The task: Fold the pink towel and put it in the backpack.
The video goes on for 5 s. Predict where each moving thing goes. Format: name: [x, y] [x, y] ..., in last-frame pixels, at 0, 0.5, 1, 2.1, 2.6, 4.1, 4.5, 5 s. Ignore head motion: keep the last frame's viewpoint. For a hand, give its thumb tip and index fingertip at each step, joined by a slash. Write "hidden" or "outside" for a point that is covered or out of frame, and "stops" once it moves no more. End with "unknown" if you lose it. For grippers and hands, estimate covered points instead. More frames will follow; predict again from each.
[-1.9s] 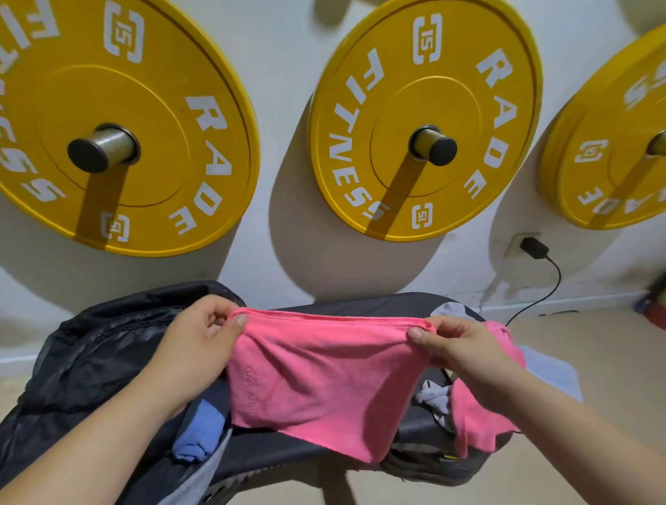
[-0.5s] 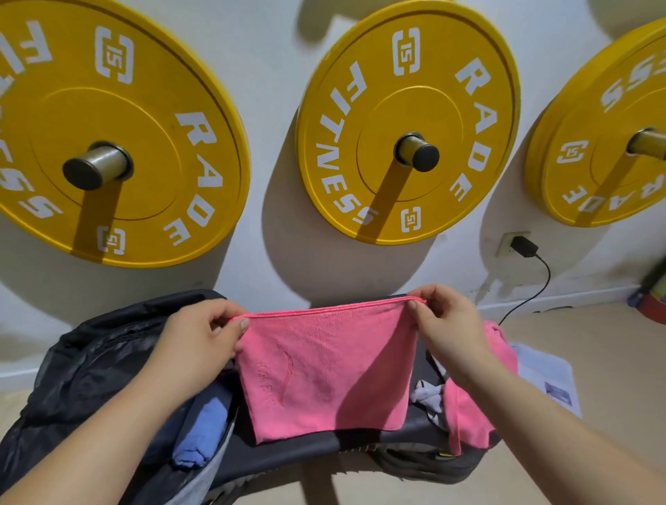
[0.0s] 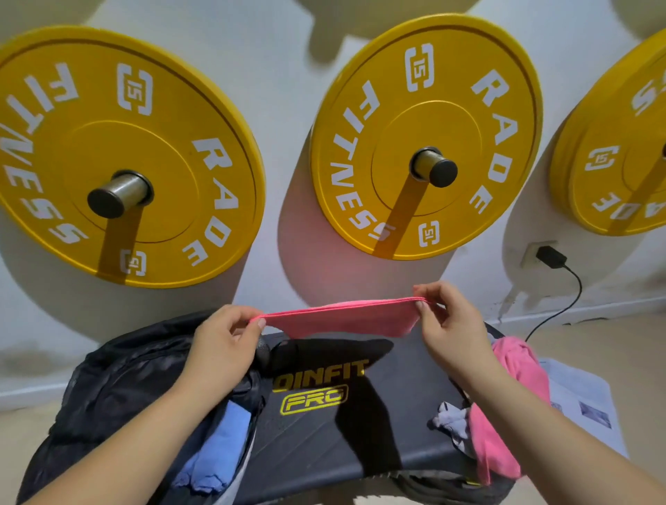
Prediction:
pink towel: [343, 318] [343, 425] [348, 441] [349, 428] [355, 420] [338, 389] stops
left hand: [259, 322]/[263, 322] [262, 469]/[257, 479] [265, 423]/[266, 435] [294, 406]/[296, 385] [303, 382]/[304, 380] [317, 457]/[312, 455] [309, 452]/[311, 451] [314, 455]/[314, 438]
right hand: [421, 303]/[414, 298] [435, 458]/[434, 462] [430, 418]/[430, 423] [392, 391]/[398, 390] [399, 402]/[405, 395] [355, 434]/[365, 430] [351, 460]/[354, 445] [349, 434]/[357, 436]

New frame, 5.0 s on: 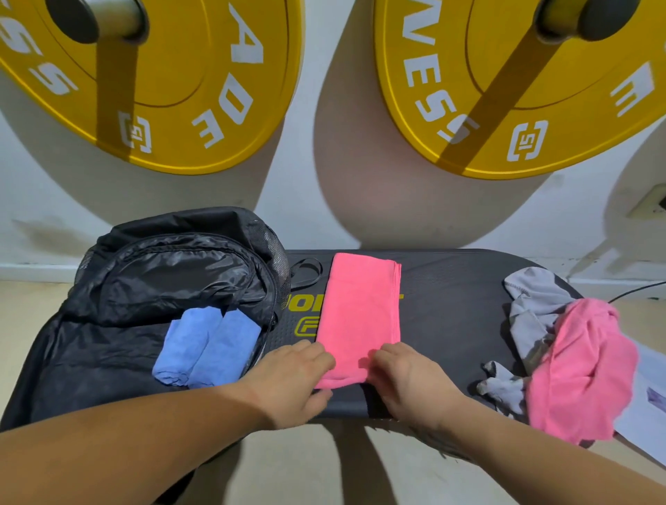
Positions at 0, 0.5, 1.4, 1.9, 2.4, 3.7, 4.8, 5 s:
pink towel: [360, 318] [360, 322] [360, 319] [355, 331] [355, 327] [357, 334] [351, 339] [352, 347]
left hand: [326, 387]/[328, 369] [316, 366]/[316, 371] [320, 368]/[325, 371] [315, 370]/[308, 370] [307, 379]/[321, 374] [320, 366]/[331, 356] [316, 381]/[330, 369] [323, 371]/[330, 368]
right hand: [370, 373]/[378, 377] [379, 370]/[390, 376] [390, 394]/[391, 381] [386, 369]/[400, 369] [408, 409]/[392, 388] [381, 376]/[380, 357] [377, 373]/[378, 359] [375, 365]/[376, 366]

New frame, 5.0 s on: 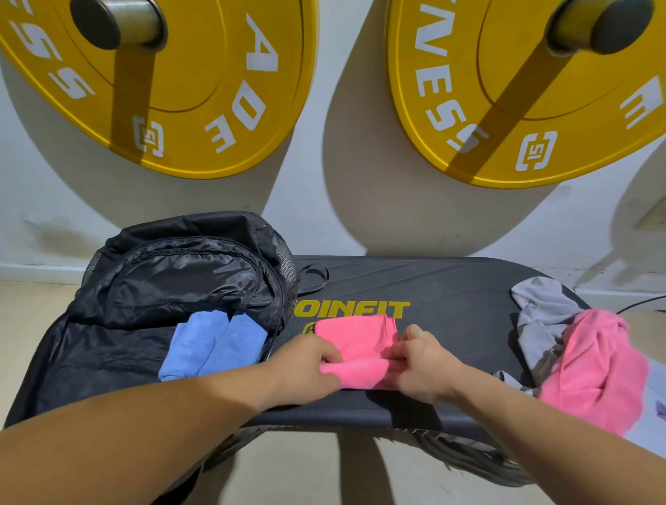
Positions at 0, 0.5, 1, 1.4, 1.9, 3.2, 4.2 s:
pink towel: [359, 354] [356, 345] [361, 353] [363, 351] [361, 347] [343, 358] [123, 356]
left hand: [330, 377]/[337, 375] [327, 367]/[343, 357] [326, 373]/[346, 358] [334, 347]/[333, 351] [336, 359]/[342, 346] [342, 371]/[342, 352] [106, 373]/[110, 372]
right hand: [382, 373]/[383, 373] [380, 361]/[368, 333] [372, 387]/[388, 357] [379, 342]/[390, 344] [368, 365]/[376, 342] [359, 351]/[351, 344] [220, 301]/[232, 292]

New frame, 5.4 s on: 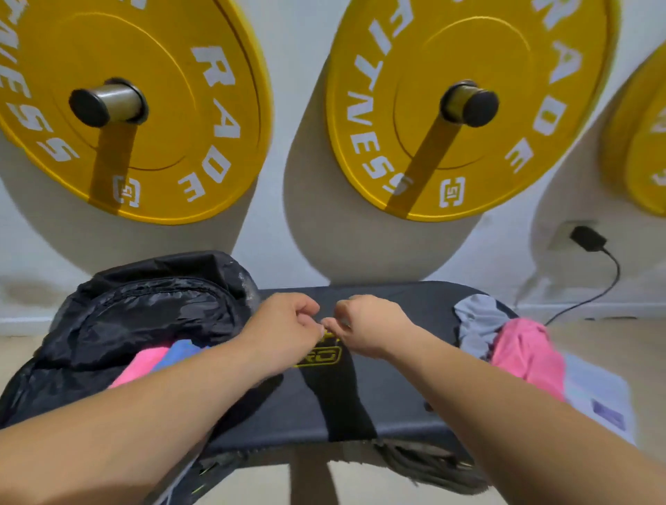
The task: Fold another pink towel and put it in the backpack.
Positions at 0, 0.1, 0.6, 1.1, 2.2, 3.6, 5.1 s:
pink towel: [529, 356] [529, 356] [513, 400] [525, 352] [292, 406] [289, 426] [284, 407]
left hand: [316, 325]/[319, 311] [350, 328]/[357, 318] [361, 378]/[368, 365] [351, 370]/[360, 356] [259, 379]/[272, 381] [297, 338]/[305, 344] [294, 311]/[304, 316]
right hand: [325, 317]/[344, 322] [373, 317]/[390, 322] [508, 356]/[520, 360] [516, 248]/[512, 262] [362, 323]/[363, 340] [310, 359]/[340, 374] [306, 337]/[324, 333]

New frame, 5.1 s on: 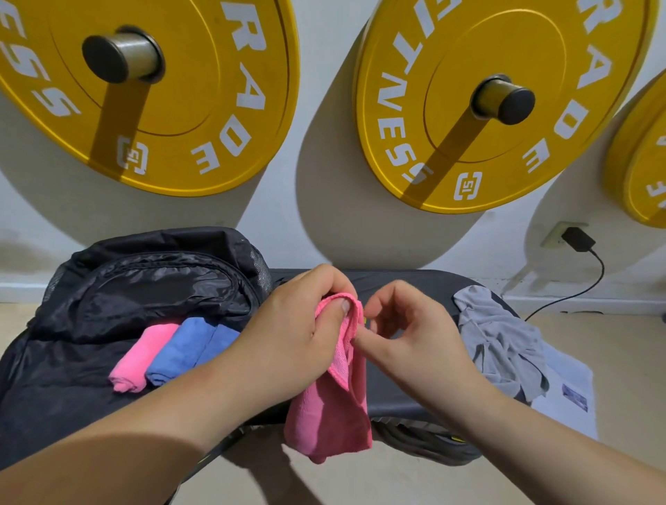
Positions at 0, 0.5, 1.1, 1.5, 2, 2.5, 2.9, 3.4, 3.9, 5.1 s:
pink towel: [331, 390] [335, 356] [318, 374] [294, 356] [305, 350] [335, 384] [326, 348] [325, 376] [325, 379] [321, 359]
left hand: [342, 298]/[355, 304] [285, 263]/[293, 266] [325, 280]/[335, 286] [297, 252]/[314, 259] [267, 284]/[275, 287] [332, 317]/[345, 309] [274, 288]/[269, 299] [341, 300]/[349, 305] [336, 296]/[345, 311] [319, 279]/[335, 293]
right hand: [350, 324]/[369, 321] [390, 329]/[380, 318] [328, 361]/[321, 357] [291, 403]/[297, 386] [376, 301]/[378, 325] [344, 318]/[338, 329] [379, 276]/[380, 293] [349, 299]/[342, 305] [348, 294]/[352, 303] [328, 325]/[327, 285]

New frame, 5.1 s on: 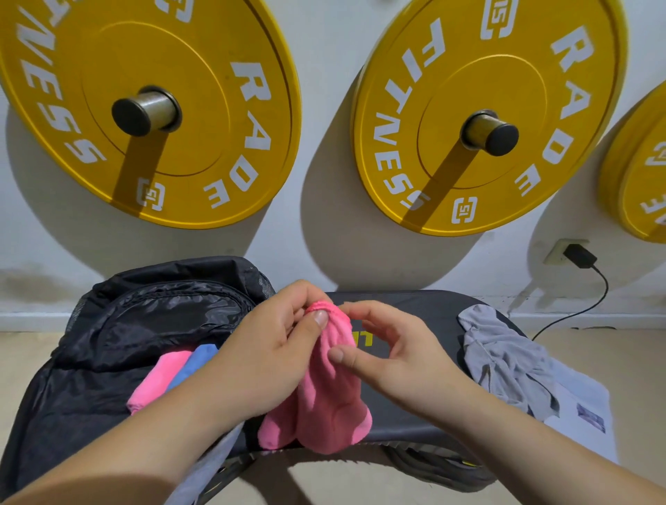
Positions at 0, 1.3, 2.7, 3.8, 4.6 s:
pink towel: [325, 385] [343, 394] [358, 413] [355, 394] [375, 378]
left hand: [321, 309]/[336, 323] [273, 294]/[282, 300] [279, 416]/[279, 427] [301, 373]/[305, 366] [332, 360]/[332, 343]
right hand: [331, 352]/[329, 315] [436, 359]/[471, 357] [451, 456]/[450, 457] [395, 369]/[394, 357] [422, 358]/[422, 356]

